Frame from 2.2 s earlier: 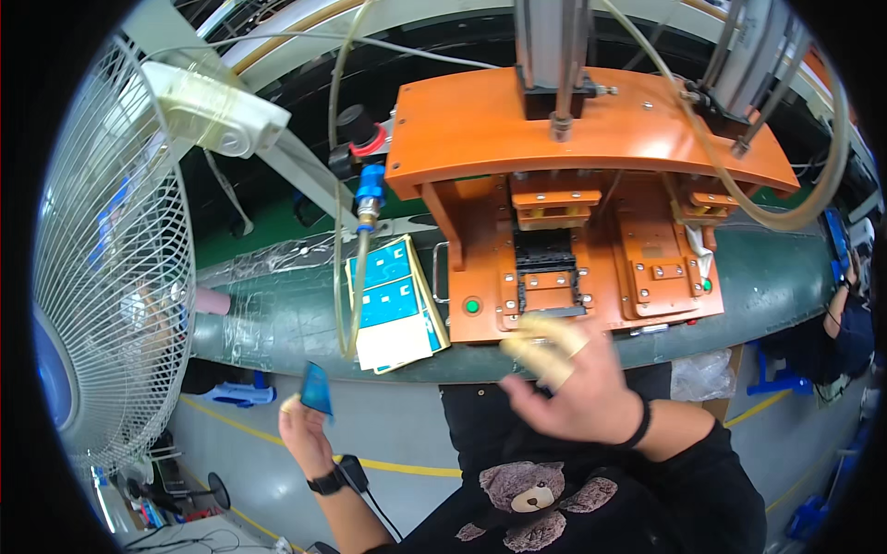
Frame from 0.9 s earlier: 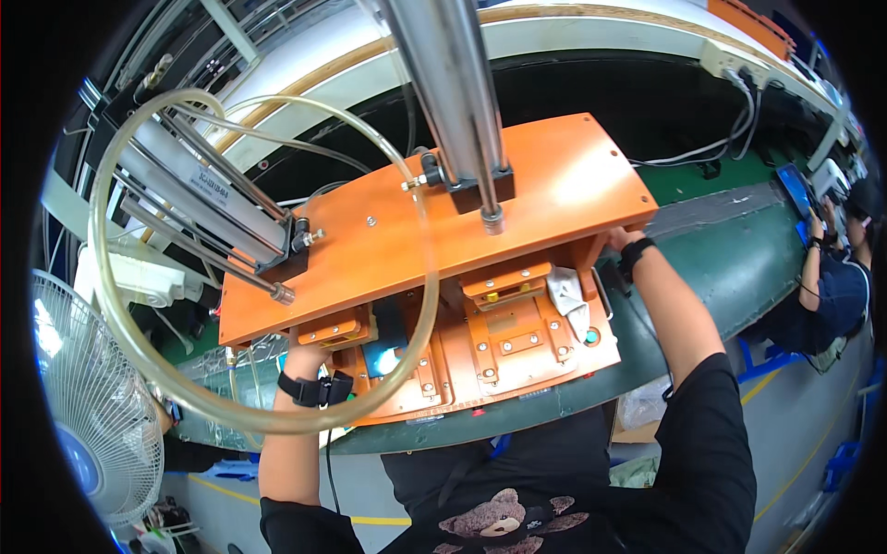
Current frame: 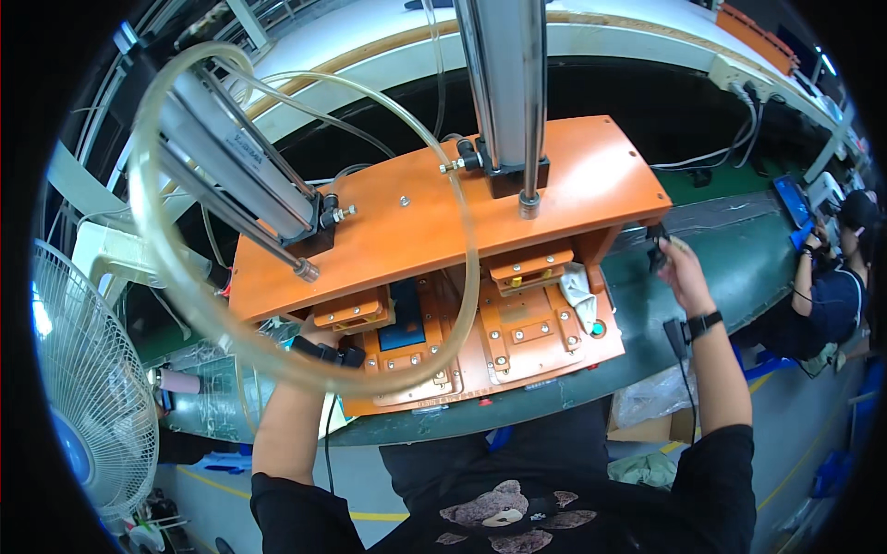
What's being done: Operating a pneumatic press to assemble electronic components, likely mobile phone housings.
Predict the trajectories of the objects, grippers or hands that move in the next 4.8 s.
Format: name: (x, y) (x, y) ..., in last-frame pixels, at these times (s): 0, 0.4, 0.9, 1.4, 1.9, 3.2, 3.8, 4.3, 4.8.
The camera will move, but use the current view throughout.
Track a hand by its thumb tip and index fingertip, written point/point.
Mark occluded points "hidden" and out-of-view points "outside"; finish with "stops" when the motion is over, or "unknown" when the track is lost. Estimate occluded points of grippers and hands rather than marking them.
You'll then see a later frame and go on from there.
black phone housing: (657, 247) (687, 308) (486, 399) (398, 352) stops
blue adhesive film: (284, 399) (284, 399) (284, 399) (284, 399) (284, 399) (284, 399) (299, 408) (303, 416) (275, 398)
blue adhesive film: (283, 365) (283, 365) (283, 365) (283, 365) (283, 365) (283, 365) (304, 373) (310, 381) (314, 370)
pale yellow backing sheet: (296, 396) (296, 396) (296, 396) (296, 396) (296, 396) (296, 396) (315, 406) (320, 413) (326, 407)
left hand: (363, 298)/(359, 270) (394, 327)/(385, 293) (475, 495)/(473, 444) (394, 385)/(397, 341) (399, 409)/(379, 351) (362, 406)/(343, 385) (348, 418)/(343, 402) (361, 429)/(351, 413) (254, 400)/(256, 395)
right hand: (662, 243)/(660, 239) (702, 361)/(686, 346) (530, 476)/(485, 427) (485, 416)/(460, 401) (492, 435)/(478, 417) (380, 456)/(365, 439) (379, 438)/(377, 423) (373, 435)/(365, 422) (365, 419)/(364, 418)

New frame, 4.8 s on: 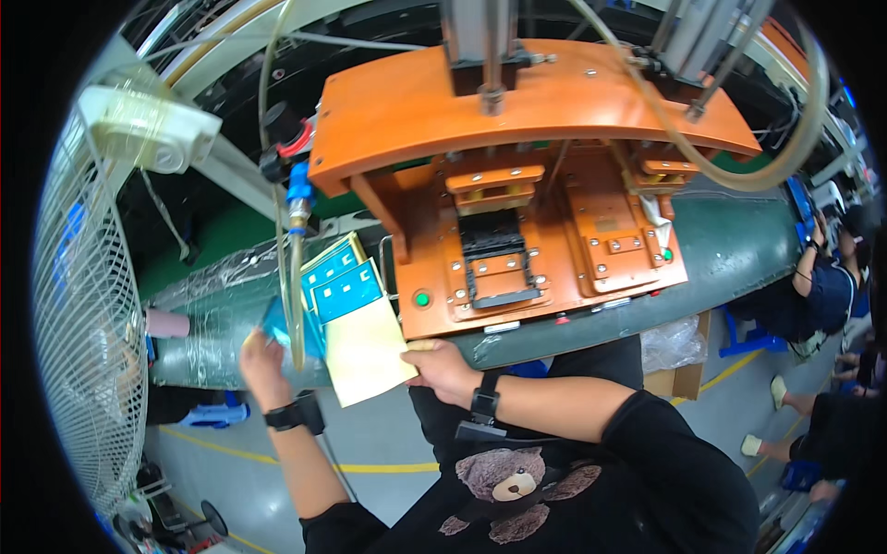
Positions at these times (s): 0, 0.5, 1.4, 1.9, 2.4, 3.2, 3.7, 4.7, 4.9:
black phone housing: (496, 258) (496, 258) (696, 197) hidden hidden hidden hidden hidden hidden
black phone housing: hidden hidden hidden hidden hidden (698, 305) (532, 290) (497, 259) (497, 259)
blue adhesive film: (292, 330) (379, 412) (474, 270) (455, 236) (466, 230) (472, 224) (472, 224) hidden hidden
blue adhesive film: (346, 292) (356, 268) stops
pale yellow backing sheet: (360, 337) (395, 327) stops
left hand: (260, 335)/(263, 330) (317, 400)/(318, 396) (423, 218)/(416, 203) (384, 207)/(390, 192) (390, 193)/(401, 181) (473, 243)/(462, 200) (519, 367)/(517, 309) (450, 338)/(436, 297) (445, 346)/(425, 306)
right hand: (402, 352)/(398, 350) (508, 326)/(506, 303) (719, 230)/(712, 225) (634, 138)/(629, 135) (666, 151)/(664, 146) (689, 390)/(651, 330) (572, 355)/(509, 329) (563, 369)/(548, 350) (549, 373)/(535, 355)

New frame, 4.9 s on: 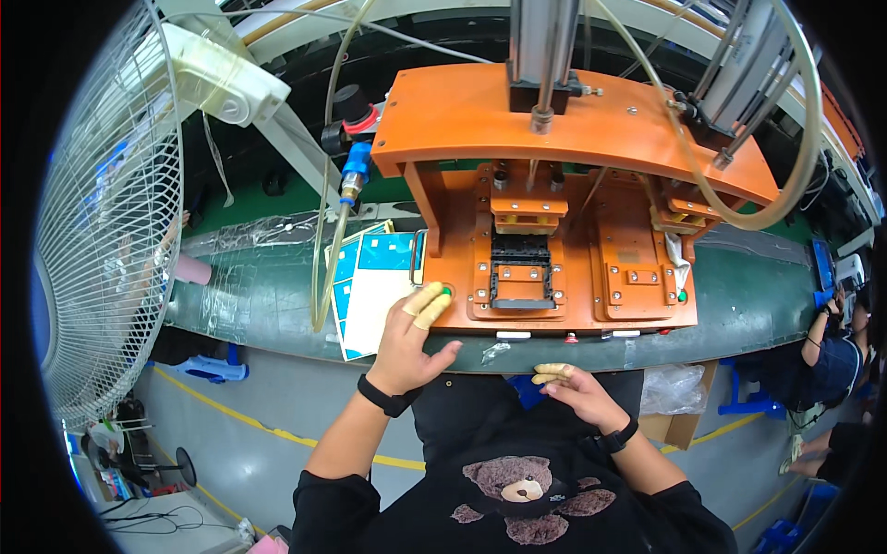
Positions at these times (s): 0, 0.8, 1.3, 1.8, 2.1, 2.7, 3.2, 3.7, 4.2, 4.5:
black phone housing: (521, 270) (521, 270) (521, 270) (521, 270) (521, 270) (521, 270) (518, 256) (712, 381) (729, 213) hidden
blue adhesive film: (385, 252) (391, 329) (423, 354) (488, 365) (445, 377) hidden hidden (471, 314) (455, 284) (438, 271)
pale yellow backing sheet: (378, 294) (397, 353) (427, 379) (491, 388) (651, 389) (610, 510) hidden hidden hidden hidden
left hand: (455, 342)/(444, 300) (410, 396)/(410, 382) (473, 406)/(444, 361) (495, 401)/(496, 387) (421, 375)/(432, 350) (512, 385)/(518, 370) (491, 397)/(496, 386) (444, 286)/(446, 275) (434, 234)/(431, 217) (433, 211)/(429, 197)
right hand: (549, 389)/(539, 370) (462, 383)/(447, 358) (458, 393)/(449, 386) (508, 405)/(501, 399) (666, 393)/(664, 379) (673, 454)/(668, 453) (518, 316)/(514, 285) (778, 372)/(763, 358) (739, 234)/(730, 230) (692, 182)/(697, 188)

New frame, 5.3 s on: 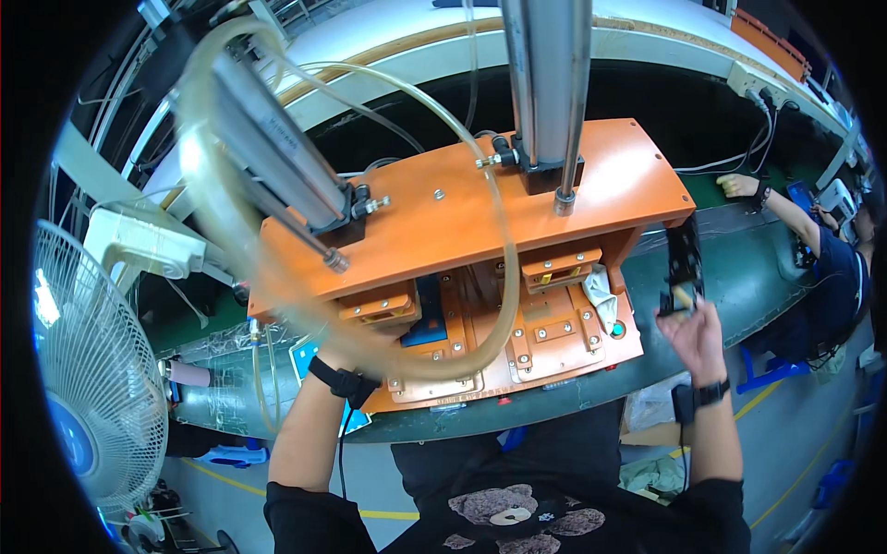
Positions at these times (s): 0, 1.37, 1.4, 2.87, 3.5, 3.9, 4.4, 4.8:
black phone housing: (682, 263) (431, 341) stops
blue adhesive film: (353, 420) (353, 420) (353, 420) (353, 420) (353, 420) (344, 409) (279, 401) (312, 457)
left hand: (404, 318)/(404, 305) (416, 379)/(427, 333) (416, 380)/(427, 333) (387, 416)/(371, 404) (382, 417)/(373, 411) (370, 412)/(365, 407) (255, 409)/(256, 404) (285, 458)/(283, 451)
right hand: (699, 300)/(680, 293) (536, 439)/(526, 420) (536, 440)/(526, 421) (448, 449)/(437, 436) (392, 453)/(383, 433) (388, 451)/(375, 430) (393, 449)/(368, 420) (432, 413)/(416, 392)

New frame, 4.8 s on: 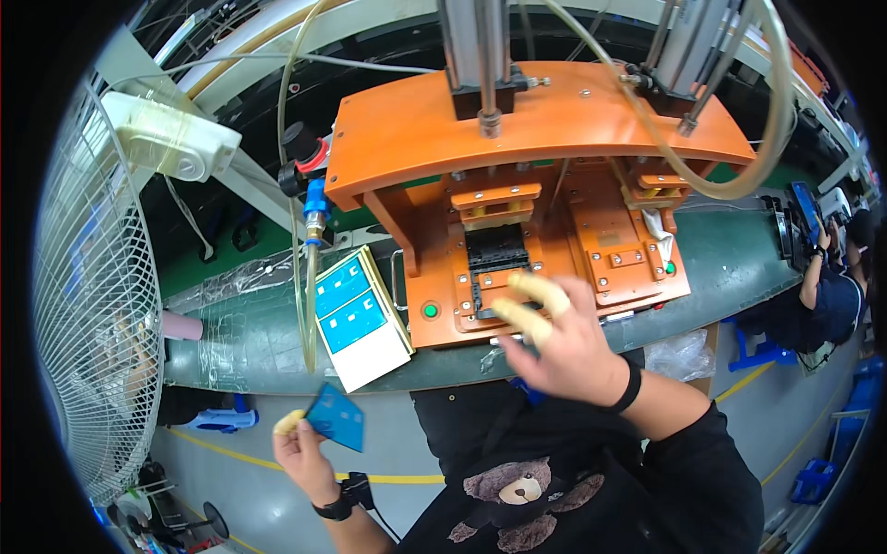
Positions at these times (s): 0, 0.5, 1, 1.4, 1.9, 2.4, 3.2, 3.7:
black phone housing: (499, 266) (616, 305) (709, 227) hidden hidden hidden hidden hidden
blue adhesive film: (335, 417) (456, 326) (465, 272) (451, 238) (460, 243) (481, 228) (491, 234) (486, 237)
left hand: (300, 421)/(298, 413) (422, 313)/(419, 303) (437, 228)/(432, 206) (416, 215)/(411, 191) (439, 232)/(433, 210) (470, 250)/(467, 224) (463, 240)/(464, 213) (440, 285)/(442, 259)
right hand: (507, 345)/(497, 319) (701, 303)/(702, 281) (730, 266)/(724, 260) (681, 191)/(672, 192) (682, 192)/(672, 194) (694, 223)/(683, 221) (675, 269)/(670, 250) (670, 271)/(665, 253)

